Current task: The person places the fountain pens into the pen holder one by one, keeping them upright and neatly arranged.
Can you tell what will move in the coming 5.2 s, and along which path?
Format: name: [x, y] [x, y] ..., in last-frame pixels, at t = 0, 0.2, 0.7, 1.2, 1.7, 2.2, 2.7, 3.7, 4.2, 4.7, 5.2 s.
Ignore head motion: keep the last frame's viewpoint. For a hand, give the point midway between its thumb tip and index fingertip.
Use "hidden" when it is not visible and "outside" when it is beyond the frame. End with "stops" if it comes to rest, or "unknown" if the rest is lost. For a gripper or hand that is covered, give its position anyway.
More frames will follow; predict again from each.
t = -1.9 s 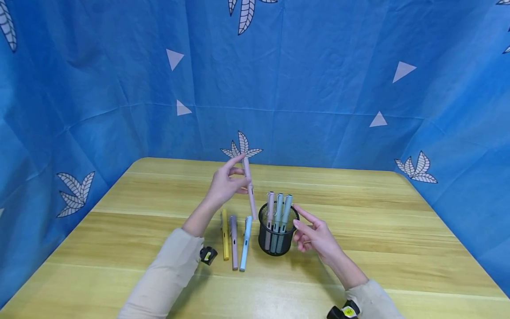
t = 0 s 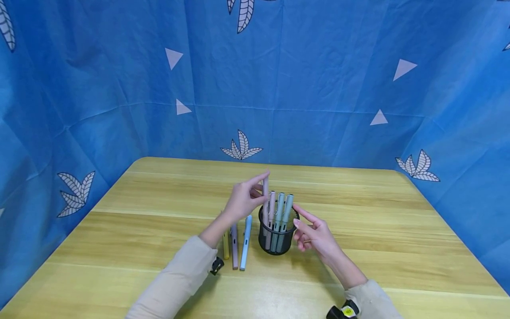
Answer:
pale pink fountain pen: [265, 207] [266, 208] [267, 212] [267, 214] [268, 218] stops
yellow fountain pen: [226, 243] [226, 243] [226, 243] [226, 243] [226, 243] [226, 243] [226, 243] [226, 243] [226, 243] [226, 243] [226, 232]
left hand: [270, 184] [271, 185] [272, 188] [272, 190] [273, 195] [269, 188] [258, 190] [237, 197] [230, 205] [230, 211] [229, 214]

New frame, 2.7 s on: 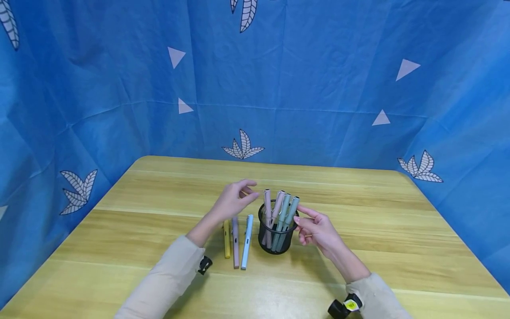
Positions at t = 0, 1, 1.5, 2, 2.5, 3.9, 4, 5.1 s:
yellow fountain pen: [227, 236] [227, 236] [227, 236] [227, 236] [228, 231] [224, 225] [224, 223] [237, 211]
left hand: [260, 189] [239, 196] [232, 204] [231, 210] [230, 214] [233, 208] [233, 207] [245, 194]

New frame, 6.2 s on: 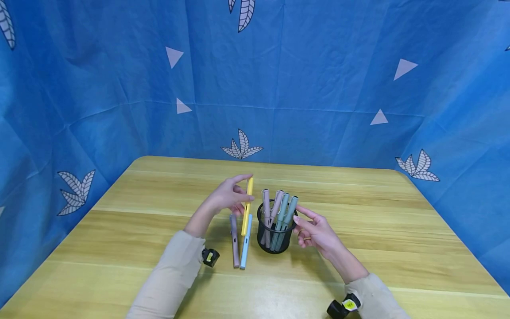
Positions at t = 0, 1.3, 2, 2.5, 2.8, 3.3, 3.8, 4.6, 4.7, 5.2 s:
yellow fountain pen: [247, 206] [262, 191] [268, 192] [270, 193] [272, 199] [273, 203] [276, 221] stops
left hand: [255, 187] [268, 174] [271, 177] [274, 175] [275, 175] [277, 180] [279, 197] [271, 192] [269, 192] [261, 197]

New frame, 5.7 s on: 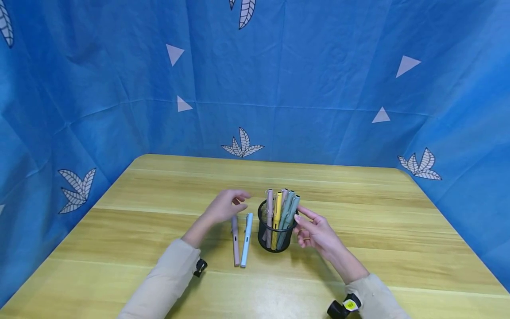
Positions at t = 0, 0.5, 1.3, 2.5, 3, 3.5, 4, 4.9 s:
pale pink fountain pen: [236, 239] [236, 239] [236, 239] [235, 240] [232, 240] [232, 240] [234, 232] [238, 225]
left hand: [251, 201] [243, 204] [235, 210] [239, 219] [241, 221] [240, 221] [242, 214] [244, 199]

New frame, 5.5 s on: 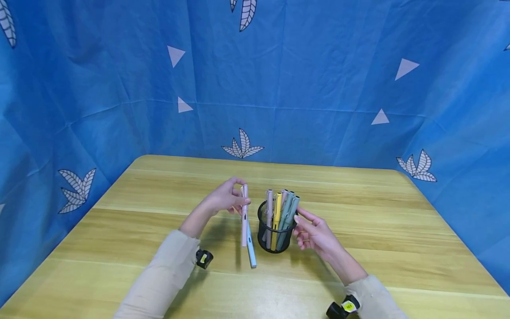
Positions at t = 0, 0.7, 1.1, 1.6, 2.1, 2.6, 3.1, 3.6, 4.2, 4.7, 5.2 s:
pale pink fountain pen: [245, 215] [253, 203] [259, 198] [266, 193] [270, 198] [273, 208] [270, 214] [272, 210] stops
left hand: [251, 191] [260, 178] [266, 172] [272, 166] [277, 170] [279, 182] [276, 189] [271, 189] [262, 188] [254, 195] [250, 202]

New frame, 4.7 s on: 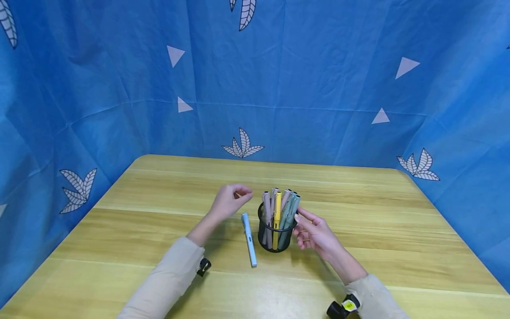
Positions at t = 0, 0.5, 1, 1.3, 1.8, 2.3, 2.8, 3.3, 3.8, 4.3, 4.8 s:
light blue fountain pen: [249, 239] [249, 239] [249, 239] [249, 239] [250, 240] [249, 240] [249, 240] [251, 244] [243, 245] [241, 237] [240, 226]
left hand: [254, 194] [250, 201] [247, 209] [246, 211] [249, 217] [250, 220] [251, 221] [251, 225] [250, 227] [250, 218] [247, 206]

